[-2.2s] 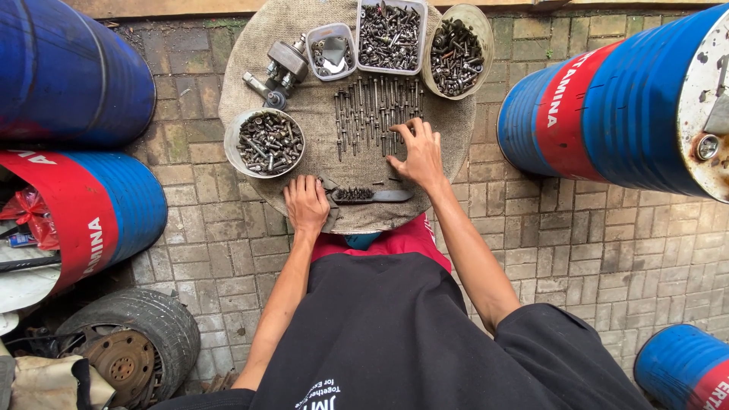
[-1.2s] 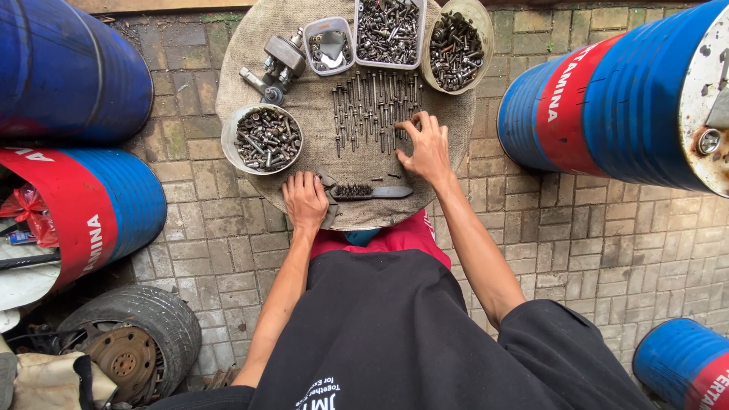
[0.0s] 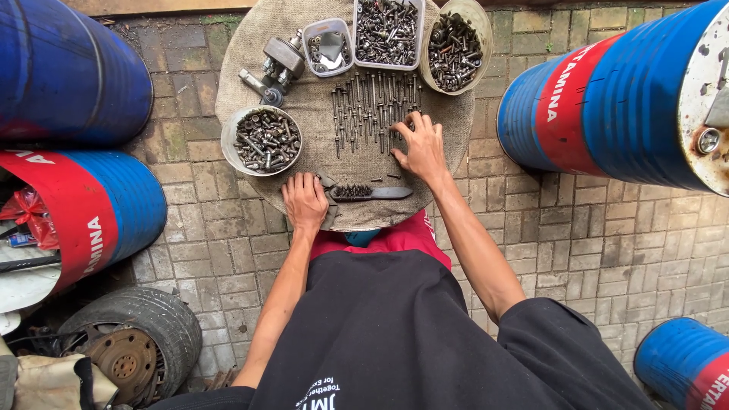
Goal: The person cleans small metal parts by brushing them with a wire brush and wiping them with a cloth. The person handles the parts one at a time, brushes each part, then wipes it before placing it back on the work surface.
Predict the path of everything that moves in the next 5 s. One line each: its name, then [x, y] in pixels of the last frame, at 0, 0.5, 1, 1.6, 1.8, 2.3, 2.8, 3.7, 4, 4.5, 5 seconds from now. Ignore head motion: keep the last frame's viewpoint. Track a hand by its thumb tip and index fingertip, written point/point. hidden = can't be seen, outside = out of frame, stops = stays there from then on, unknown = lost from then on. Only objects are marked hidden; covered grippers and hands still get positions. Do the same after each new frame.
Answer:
dark metal bolt: hidden hidden [345, 202] [382, 197] [386, 192] hidden hidden hidden hidden hidden hidden
left hand: [315, 178]/[314, 182] [315, 179]/[313, 183] [331, 198]/[328, 195] [382, 199]/[381, 196] [384, 193]/[383, 191] [320, 182]/[311, 184] [314, 184]/[308, 187] stops
right hand: [396, 150]/[395, 131] [393, 169]/[396, 162] [362, 205]/[359, 197] [383, 205]/[381, 191] [386, 200]/[387, 185] [419, 155]/[420, 146] [375, 152]/[373, 144] [367, 152]/[366, 140] [366, 151]/[366, 140] [389, 136]/[390, 132] [395, 182]/[396, 170]

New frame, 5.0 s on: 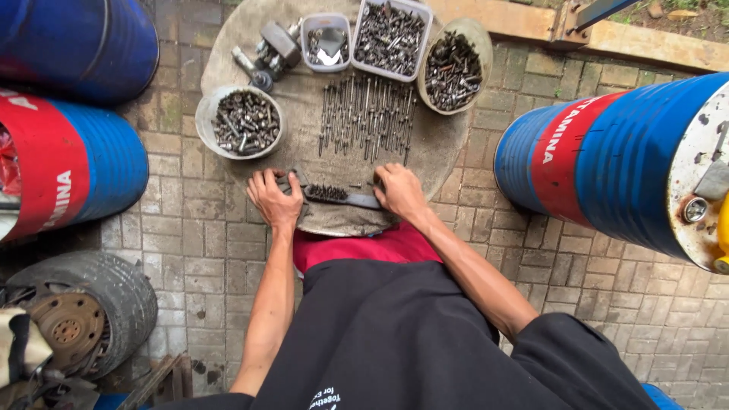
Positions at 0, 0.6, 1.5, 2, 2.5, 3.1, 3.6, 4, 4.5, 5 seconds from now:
wire brush with grey handle: [346, 198] [346, 198] hidden hidden [362, 204] [421, 186] [474, 240] [453, 287] [476, 277] [513, 240]
small metal bolt: [372, 184] [359, 206] [336, 227] [338, 223] [338, 221] [377, 212] [412, 227] [414, 241] [417, 258] [425, 267]
left hand: [291, 176]/[281, 178] [357, 209]/[359, 201] [338, 229]/[340, 222] [348, 220]/[351, 209] [345, 215]/[353, 211] [372, 214]/[381, 205] [404, 224]/[407, 216] [414, 243]/[416, 252] [409, 244]/[412, 255] [414, 252]/[418, 259]
right hand: [378, 191]/[380, 179] [363, 204]/[361, 198] [346, 213]/[341, 185] [351, 209]/[359, 203] [338, 233]/[339, 211] [409, 194]/[414, 146] [478, 221]/[456, 219] [427, 289]/[439, 286] [447, 285]/[466, 286] [458, 244]/[463, 242]

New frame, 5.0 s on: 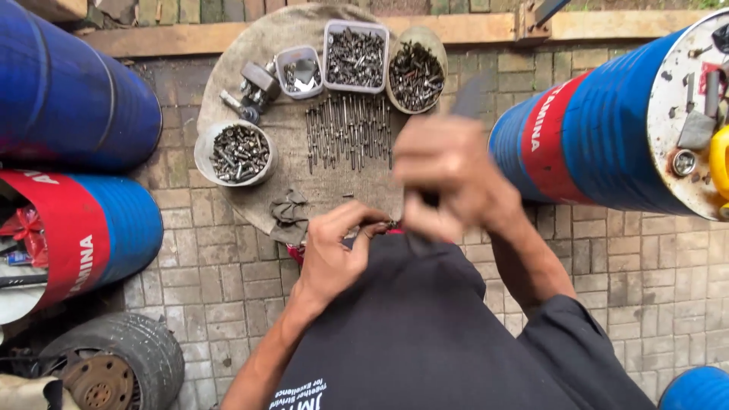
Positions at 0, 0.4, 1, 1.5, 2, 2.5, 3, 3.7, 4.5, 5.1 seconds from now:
wire brush with grey handle: [444, 171] [420, 189] [429, 156] [448, 190] [419, 159] [411, 163] stops
dirty grey cloth: [289, 214] [289, 214] [289, 214] [289, 214] [289, 214] [289, 214] [289, 214] [289, 214] [285, 218] [317, 224]
small metal bolt: [390, 224] [387, 229] [383, 237] [344, 210] [309, 202] [293, 212] [292, 212] [259, 215] [273, 218] hidden
left hand: [385, 220]/[389, 225] [382, 217]/[389, 225] [384, 229]/[390, 240] [340, 209]/[347, 215] [309, 204]/[309, 199] [292, 216]/[291, 212] [292, 214]/[291, 211] [260, 217]/[255, 212] [272, 218]/[271, 215] [311, 215]/[317, 218]
right hand: [411, 194]/[416, 193] [392, 221]/[405, 224] [403, 147]/[418, 166] [439, 167]/[437, 174] [419, 136]/[429, 131] [420, 136]/[425, 135] [415, 139]/[423, 129] [343, 189]/[349, 191] [293, 217]/[290, 207] [319, 209]/[320, 203]

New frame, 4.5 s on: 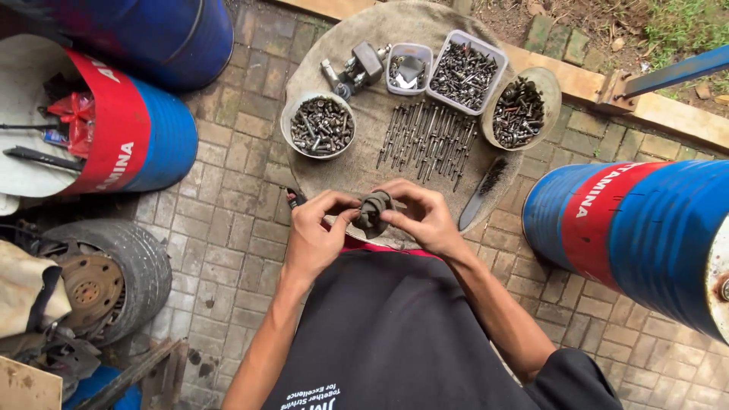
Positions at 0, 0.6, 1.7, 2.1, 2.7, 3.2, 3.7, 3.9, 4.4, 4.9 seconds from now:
dirty grey cloth: [374, 213] [412, 233] [343, 190] stops
small metal bolt: [360, 208] hidden [366, 186] [391, 215] [396, 217] hidden hidden hidden hidden hidden
left hand: [358, 208]/[361, 205] [405, 222]/[411, 228] [369, 191]/[367, 184] [390, 216]/[387, 214] [395, 216]/[391, 215] [367, 183]/[353, 186] [388, 182]/[385, 183] [401, 182]/[398, 178] stops
right hand: [381, 215]/[381, 204] [423, 222]/[422, 215] [367, 204]/[368, 184] [392, 227]/[392, 210] [392, 229]/[397, 213] [417, 182]/[422, 170] [417, 177]/[421, 164] stops

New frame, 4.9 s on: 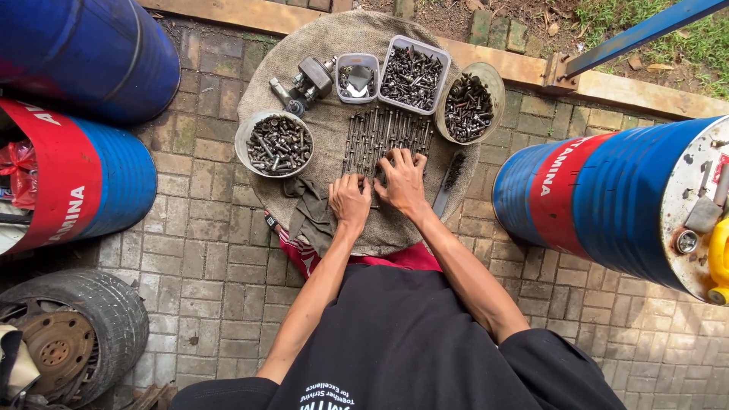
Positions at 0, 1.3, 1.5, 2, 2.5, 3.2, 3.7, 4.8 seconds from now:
wire brush with grey handle: [448, 184] [448, 184] [449, 184] [463, 196] [456, 200] [504, 217] [497, 215] [519, 211]
small metal bolt: [375, 207] [380, 205] [396, 200] [432, 210] [436, 243] [461, 258] [456, 246] [447, 247]
left hand: [365, 182]/[363, 182] [377, 207]/[375, 205] [391, 202]/[391, 200] [427, 213]/[425, 206] [427, 237]/[432, 235] [440, 248]/[447, 244] [437, 232]/[455, 232] [418, 236]/[437, 245]
right hand: [380, 180]/[383, 167] [450, 182]/[474, 179] [442, 183]/[468, 176] [452, 189]/[458, 187] [482, 197]/[457, 177] [527, 210]/[484, 209] [491, 239]/[488, 225] [491, 244]/[501, 237]

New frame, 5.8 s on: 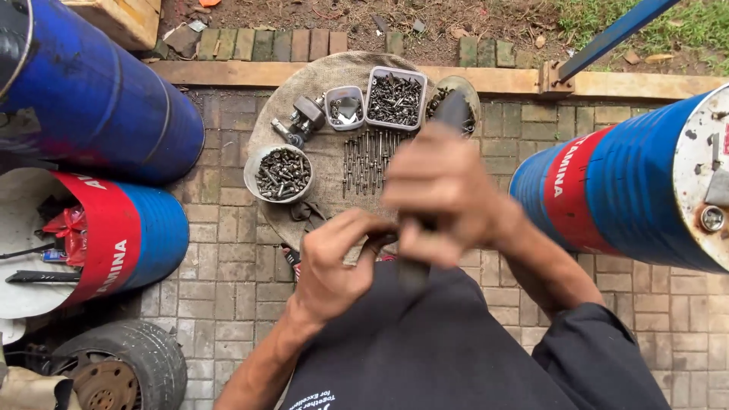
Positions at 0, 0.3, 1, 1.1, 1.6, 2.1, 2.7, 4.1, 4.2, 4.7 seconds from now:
wire brush with grey handle: [431, 194] [454, 160] [429, 196] [470, 142] [468, 143] [458, 139] [443, 193] stops
small metal bolt: [395, 232] [393, 231] [395, 235] [390, 233] [391, 231] [399, 226] [400, 223] [327, 228] [327, 229] [315, 223]
left hand: [377, 236]/[394, 230] [381, 231]/[389, 229] [381, 234]/[394, 232] [378, 227]/[387, 231] [374, 227]/[390, 231] [386, 223]/[397, 223] [388, 223]/[397, 221] [328, 230]/[324, 228] [328, 232]/[324, 229] [314, 223]/[313, 223]
right hand: [408, 215]/[416, 213] [415, 181]/[432, 179] [406, 227]/[422, 224] [432, 167]/[451, 166] [419, 170]/[445, 172] [421, 169]/[437, 165] [418, 220]/[433, 217] [451, 178]/[455, 181] [448, 178]/[453, 180] [458, 172]/[460, 173]

